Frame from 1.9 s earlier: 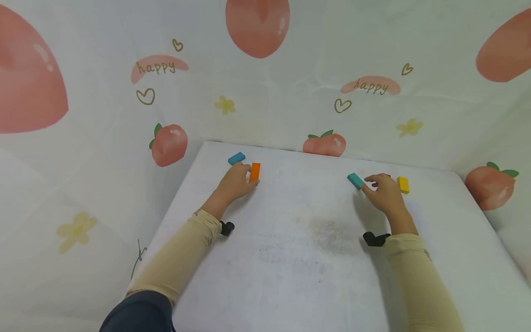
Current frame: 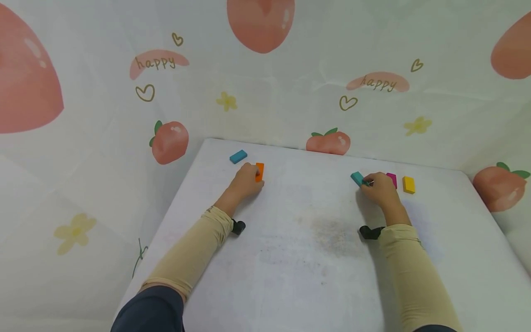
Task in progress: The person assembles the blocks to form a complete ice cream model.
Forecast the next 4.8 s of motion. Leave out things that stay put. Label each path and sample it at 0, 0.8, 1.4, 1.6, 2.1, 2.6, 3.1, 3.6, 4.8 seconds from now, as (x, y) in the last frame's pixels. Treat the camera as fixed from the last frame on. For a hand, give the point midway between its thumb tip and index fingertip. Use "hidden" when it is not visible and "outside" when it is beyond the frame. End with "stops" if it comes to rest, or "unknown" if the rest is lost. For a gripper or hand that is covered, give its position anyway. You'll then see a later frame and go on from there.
long orange block: (260, 172) (266, 179) (274, 185) (276, 188) (282, 194) (285, 201) (289, 206) (293, 213) (293, 218)
teal green block: (358, 179) (354, 180) (348, 180) (346, 181) (342, 182) (337, 184) (330, 185) (322, 188) (316, 192)
left hand: (258, 178) (265, 186) (273, 194) (276, 197) (281, 203) (285, 210) (290, 218) (294, 225) (312, 189)
right hand: (362, 184) (358, 184) (352, 184) (350, 185) (347, 185) (342, 187) (335, 188) (328, 191) (320, 195)

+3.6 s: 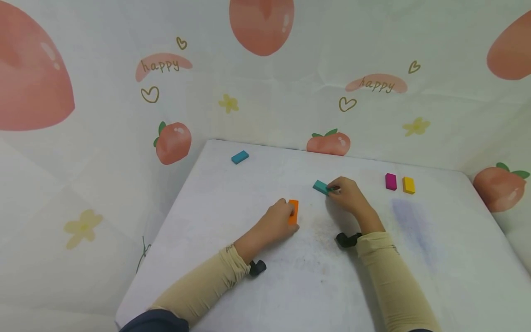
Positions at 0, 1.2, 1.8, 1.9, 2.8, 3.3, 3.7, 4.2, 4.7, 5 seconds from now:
teal green block: (322, 187) (316, 192) (309, 193) (307, 193) (295, 198) stops
left hand: (294, 224) (312, 188) (303, 190) (301, 191) (291, 198) stops
right hand: (327, 190) (320, 195) (313, 195) (311, 195) (300, 203) (299, 204) (302, 202) (348, 177) (388, 180) (392, 182)

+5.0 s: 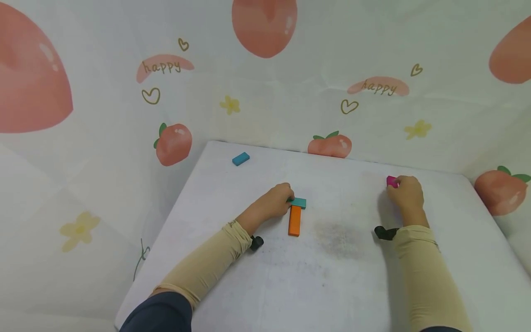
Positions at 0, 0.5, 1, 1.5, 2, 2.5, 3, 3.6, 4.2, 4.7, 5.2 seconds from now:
magenta block: (392, 183) (393, 183) (393, 183) (385, 182) (366, 180) (346, 181) (328, 183) (314, 187) (307, 195) (303, 199) (300, 199)
right hand: (393, 185) (393, 188) (393, 190) (386, 188) (367, 187) (348, 187) (332, 189) (318, 193) (311, 200) (307, 204) (304, 206)

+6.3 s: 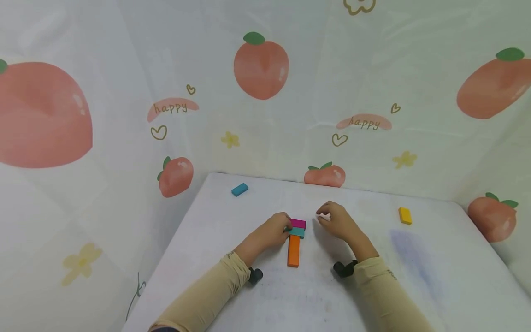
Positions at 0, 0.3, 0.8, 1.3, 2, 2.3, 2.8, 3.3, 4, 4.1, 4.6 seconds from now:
yellow block: (405, 216) (405, 216) (404, 215) (403, 214) (396, 212) (385, 211) (361, 206) (339, 204) (310, 208) (307, 209) (297, 213)
right hand: (316, 218) (346, 212) (390, 213) (406, 220) (401, 220) (389, 218) (365, 213) (341, 212) (313, 214) (310, 215) (301, 217)

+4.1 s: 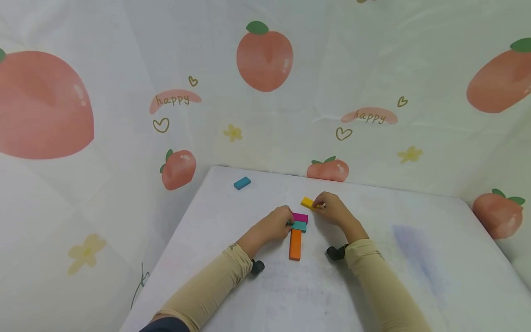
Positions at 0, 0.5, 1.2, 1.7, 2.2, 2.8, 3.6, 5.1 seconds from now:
yellow block: (309, 204) (299, 208) (296, 209) stops
blue block: (242, 183) (242, 183) (242, 183) (242, 183) (242, 183) (245, 182) (245, 181) (290, 196)
left hand: (291, 228) (290, 227) (291, 228) (290, 227) (278, 213) (245, 185) (238, 186) (282, 199)
right hand: (313, 210) (304, 212) (302, 215) (300, 224) stops

